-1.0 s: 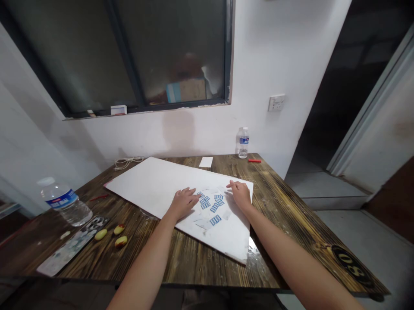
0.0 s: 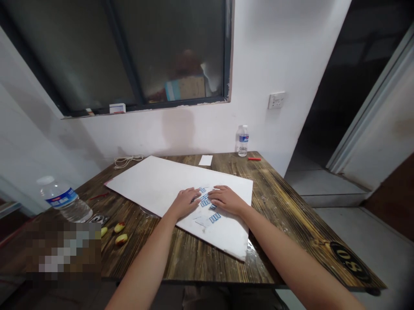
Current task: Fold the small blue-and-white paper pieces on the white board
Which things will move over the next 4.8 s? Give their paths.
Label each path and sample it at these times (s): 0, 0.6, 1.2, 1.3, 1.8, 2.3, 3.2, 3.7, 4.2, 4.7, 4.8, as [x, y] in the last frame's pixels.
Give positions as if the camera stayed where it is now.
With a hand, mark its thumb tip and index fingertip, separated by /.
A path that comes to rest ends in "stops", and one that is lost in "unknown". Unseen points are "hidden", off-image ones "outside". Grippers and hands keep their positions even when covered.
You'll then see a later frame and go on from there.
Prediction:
blue-and-white paper pieces (small stack): [213, 207] [213, 207] [213, 207] [213, 207] [214, 207] [214, 207] [214, 207] [207, 201] [204, 196] [198, 192] [199, 193]
left hand: [200, 201]/[203, 195] [197, 188]/[202, 189] [194, 185]/[199, 190] [194, 186]/[199, 190] [191, 185]/[196, 188] [189, 185]/[194, 188] [204, 197]/[206, 197] [211, 206]/[209, 202] [207, 199]/[205, 201] [201, 194]/[200, 197] [202, 195]/[200, 197]
right hand: [212, 201]/[207, 199] [216, 198]/[214, 195] [212, 210]/[215, 203] [212, 209]/[215, 204] [215, 209]/[215, 205] [216, 208]/[215, 205] [217, 208]/[217, 205] [210, 202]/[213, 201] [208, 203]/[211, 202] [217, 224]/[214, 217] [217, 224]/[214, 217]

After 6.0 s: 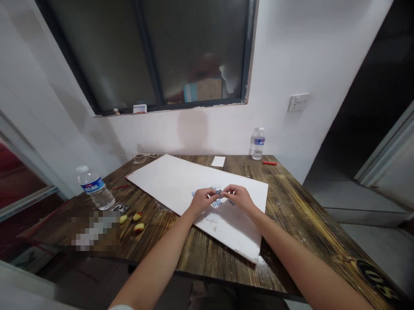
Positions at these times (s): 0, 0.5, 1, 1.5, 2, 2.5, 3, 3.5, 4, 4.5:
blue-and-white paper pieces (small stack): [218, 193] [211, 187] [217, 193] [218, 192] [208, 185] stops
blue-and-white paper piece: [232, 201] [231, 198] [223, 195] hidden hidden hidden hidden hidden hidden hidden
left hand: [220, 195]/[218, 198] [212, 188]/[210, 191] [220, 195]/[216, 198] [220, 195]/[217, 198] [210, 186]/[207, 189] [210, 186]/[208, 190] stops
right hand: [221, 192]/[223, 194] [235, 203]/[230, 198] [224, 194]/[226, 194] [222, 193]/[224, 191] [220, 205]/[217, 204] [224, 204]/[220, 202] [223, 207]/[222, 203] [222, 209]/[222, 206] [222, 209]/[223, 206] [221, 202]/[220, 200]

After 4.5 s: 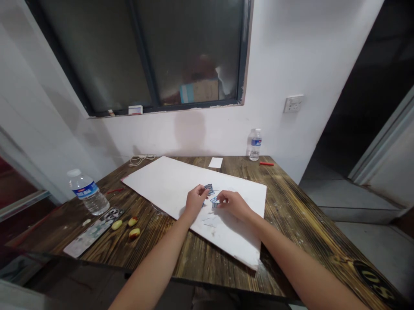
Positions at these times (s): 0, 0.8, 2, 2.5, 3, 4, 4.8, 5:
blue-and-white paper pieces (small stack): [208, 189] [215, 194] [206, 188] [210, 191] [217, 195] [203, 185] stops
blue-and-white paper piece: [216, 204] [227, 198] hidden [216, 194] hidden hidden hidden hidden
blue-and-white paper piece: [215, 199] [215, 199] [215, 199] [215, 199] [214, 200] [213, 202] [217, 206] [217, 207]
left hand: [209, 190]/[207, 193] [216, 194]/[212, 198] [209, 189]/[206, 191] [212, 192]/[210, 194] [218, 196]/[214, 198] [205, 186]/[202, 190] stops
right hand: [219, 205]/[218, 203] [224, 192]/[224, 194] [228, 199]/[229, 201] [221, 197]/[220, 197] [221, 192]/[224, 194] [219, 207]/[212, 201] [220, 207]/[218, 208] [222, 207]/[220, 208]

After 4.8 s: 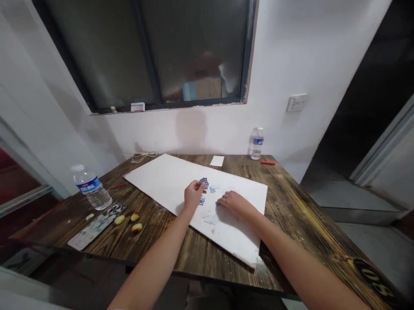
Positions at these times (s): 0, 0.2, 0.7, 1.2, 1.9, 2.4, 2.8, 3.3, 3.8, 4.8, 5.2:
blue-and-white paper pieces (small stack): [204, 183] [205, 183] [205, 183] [206, 183] [205, 183] [206, 184] [214, 188] [218, 192] [218, 192] [224, 187] [219, 194]
blue-and-white paper piece: [218, 203] [219, 204] [219, 204] [220, 205] [220, 204] [219, 205] [221, 193] hidden hidden hidden hidden
blue-and-white paper piece: [202, 201] [202, 201] [202, 201] [202, 201] [202, 201] [202, 201] [202, 201] [202, 201] [202, 201] [202, 200] [216, 193]
left hand: [205, 183]/[203, 186] [205, 183]/[203, 187] [206, 184]/[204, 187] [207, 184]/[205, 188] [206, 184]/[204, 188] [208, 185]/[205, 189] [216, 191]/[212, 194] [219, 196]/[215, 197] [220, 196]/[216, 199] [201, 197]/[203, 198] [217, 196]/[216, 196]
right hand: [221, 205]/[219, 205] [223, 204]/[221, 205] [222, 205]/[220, 206] [222, 206]/[223, 203] [222, 205]/[225, 204] [221, 202]/[222, 203] [221, 191]/[222, 193] [220, 190]/[225, 194] [219, 193]/[221, 194] [224, 187]/[226, 191] [220, 194]/[219, 197]

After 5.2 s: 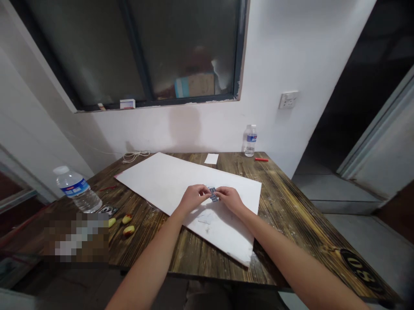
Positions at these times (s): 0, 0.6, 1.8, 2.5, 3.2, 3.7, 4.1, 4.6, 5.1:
blue-and-white paper piece: [210, 193] [206, 189] hidden [188, 205] [198, 197] [207, 195] hidden hidden hidden
left hand: [211, 195]/[210, 196] [204, 190]/[205, 190] [207, 192]/[207, 193] [199, 193]/[200, 190] [198, 197]/[197, 197] [208, 195]/[201, 196] [206, 191]/[206, 189] [207, 198]/[207, 193] [207, 198]/[208, 193]

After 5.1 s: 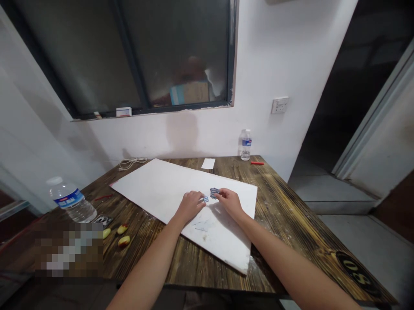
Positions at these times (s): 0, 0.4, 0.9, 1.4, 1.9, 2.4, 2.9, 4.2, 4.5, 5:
blue-and-white paper pieces (small stack): [214, 193] [214, 193] [214, 193] [211, 193] [211, 194] [209, 198] [207, 200] [194, 190] [197, 191] [207, 197]
clear plastic wrapper: [201, 226] [201, 226] [201, 226] [201, 226] [201, 226] [201, 226] [201, 226] [196, 222] [201, 211] [208, 200]
left hand: [204, 204]/[205, 199] [209, 205]/[207, 200] [202, 197]/[204, 198] [208, 200]/[210, 200] [208, 199]/[210, 200] [207, 197]/[206, 197] [208, 199]/[207, 198] [195, 188]/[193, 189] [197, 190]/[195, 190] [206, 196]/[203, 197]
right hand: [215, 194]/[216, 196] [214, 194]/[215, 197] [215, 195]/[215, 196] [211, 197]/[212, 197] [211, 196]/[213, 197] [210, 199]/[213, 201] [207, 203]/[211, 206] [200, 223]/[201, 225] [207, 209]/[203, 211] [210, 197]/[212, 201]

